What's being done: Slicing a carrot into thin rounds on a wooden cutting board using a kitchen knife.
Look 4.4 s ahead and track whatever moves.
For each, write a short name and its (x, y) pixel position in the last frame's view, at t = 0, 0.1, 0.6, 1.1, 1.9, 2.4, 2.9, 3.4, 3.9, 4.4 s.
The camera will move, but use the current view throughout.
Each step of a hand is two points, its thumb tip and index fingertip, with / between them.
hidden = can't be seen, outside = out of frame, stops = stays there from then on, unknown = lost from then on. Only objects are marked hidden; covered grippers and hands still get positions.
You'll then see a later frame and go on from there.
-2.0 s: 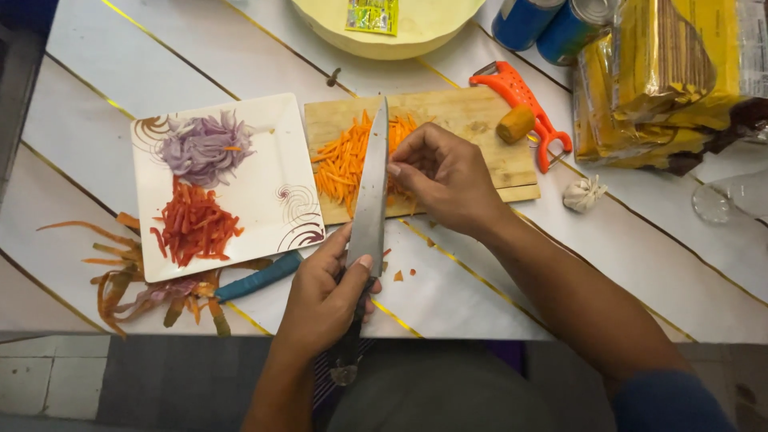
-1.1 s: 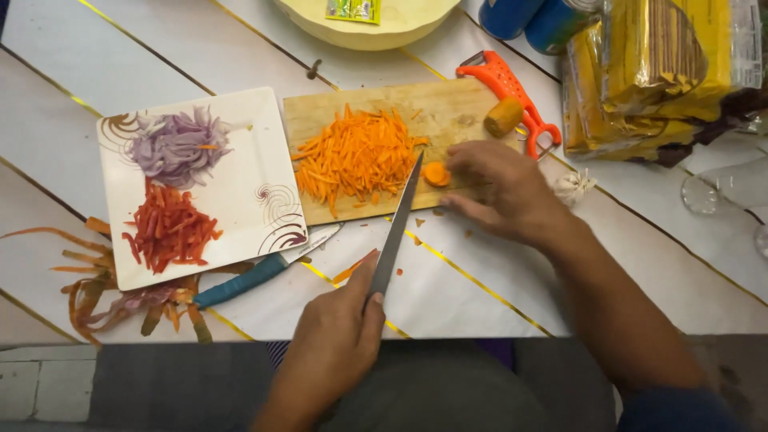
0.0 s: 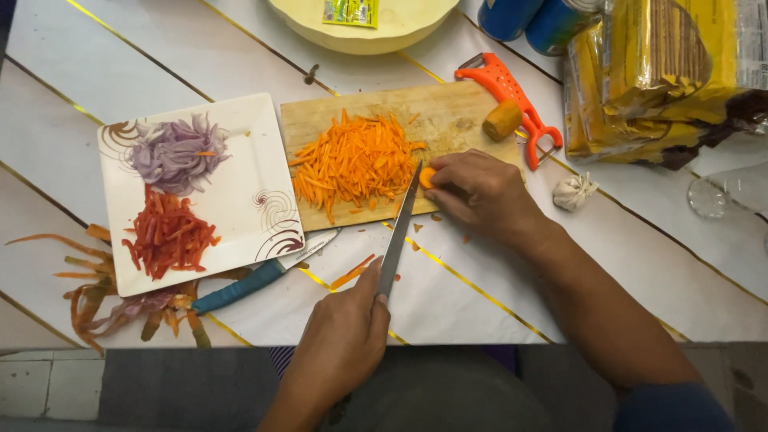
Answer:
large kitchen knife: (400, 236) (399, 236) (395, 239) (388, 237) (414, 188) (415, 183) (421, 184) (417, 183) stops
left hand: (382, 301)/(381, 260) (382, 299)/(382, 262) (377, 297)/(376, 259) (372, 293)/(375, 254) (393, 271)/(393, 221) (392, 272)/(392, 223) (390, 280)/(397, 225) (386, 283)/(393, 225) (390, 278)/(396, 222) (393, 274)/(397, 219)
right hand: (426, 191)/(434, 185) (425, 191)/(433, 184) (425, 197)/(430, 169) (422, 194)/(426, 185) stops

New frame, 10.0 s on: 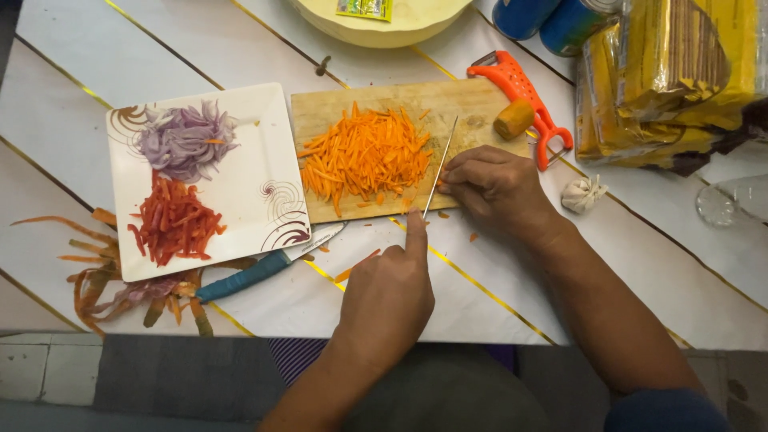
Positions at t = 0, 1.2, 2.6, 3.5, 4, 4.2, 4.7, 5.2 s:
left hand: (402, 273)/(412, 214) (407, 267)/(414, 214) (406, 272)/(413, 215) (408, 268)/(414, 217) (411, 260)/(413, 212) (403, 257)/(405, 213) (409, 267)/(413, 221) (415, 260)/(417, 212)

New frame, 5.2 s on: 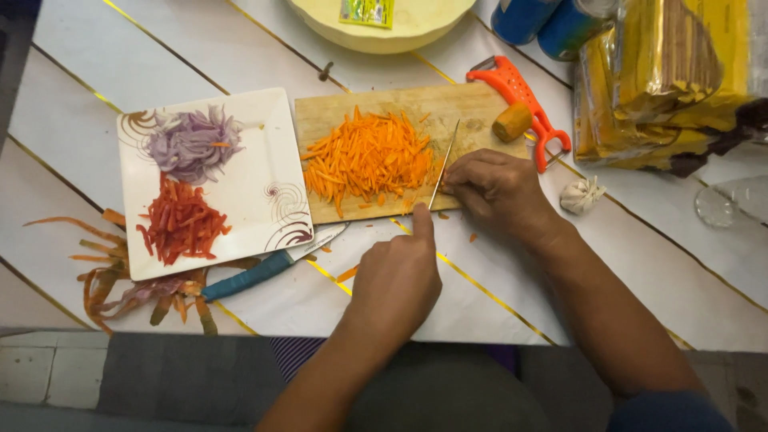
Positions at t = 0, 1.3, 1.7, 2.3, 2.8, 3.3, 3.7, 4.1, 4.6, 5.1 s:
left hand: (415, 259)/(416, 211) (411, 261)/(413, 216) (406, 261)/(410, 219) (406, 264)/(409, 225) (410, 254)/(416, 217) (414, 258)/(415, 216) (410, 260)/(414, 227) (413, 257)/(417, 221) (407, 256)/(413, 231) (408, 256)/(415, 229)

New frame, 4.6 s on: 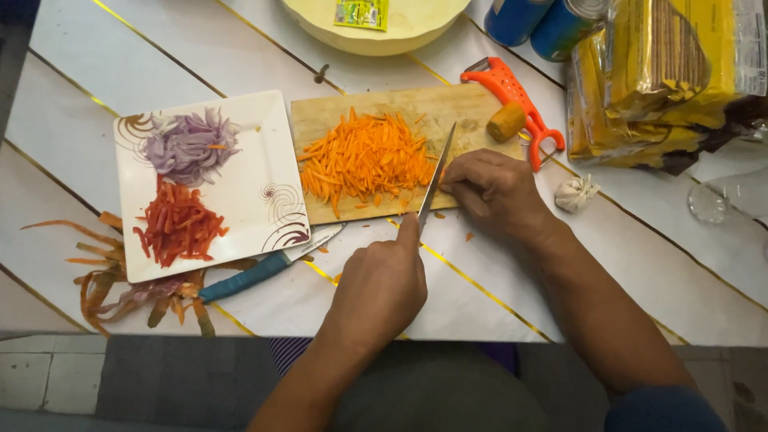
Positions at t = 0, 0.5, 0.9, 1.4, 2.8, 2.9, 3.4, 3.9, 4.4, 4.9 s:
large kitchen knife: (434, 179) (437, 178) (437, 176) (426, 182) (430, 178) (429, 178) (420, 175) (428, 177) (428, 177) (411, 193)
left hand: (404, 256)/(409, 232) (405, 257)/(411, 230) (409, 260)/(412, 225) (397, 258)/(403, 228) (399, 257)/(404, 228) (398, 255)/(404, 228) (397, 258)/(398, 225) (396, 260)/(401, 229) (398, 254)/(402, 228) (391, 249)/(392, 219)
right hand: (445, 181)/(446, 188) (444, 180)/(445, 187) (442, 179)/(445, 187) (442, 180)/(443, 186) (444, 182)/(444, 184) (443, 182)/(443, 184) (439, 185)/(445, 183) (438, 184)/(435, 174) stops

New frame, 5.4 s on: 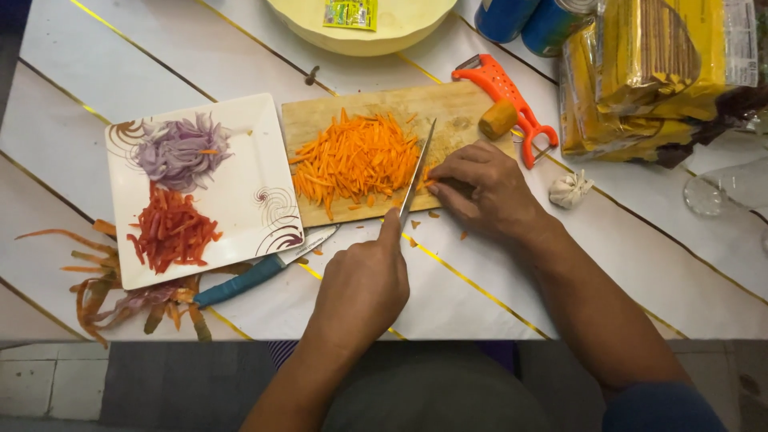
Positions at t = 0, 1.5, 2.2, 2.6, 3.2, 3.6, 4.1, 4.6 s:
left hand: (387, 252)/(390, 216) (382, 259)/(387, 225) (388, 257)/(393, 225) (383, 260)/(388, 225) (374, 253)/(385, 229) (375, 254)/(382, 229) (370, 244)/(384, 228) (382, 246)/(390, 232)

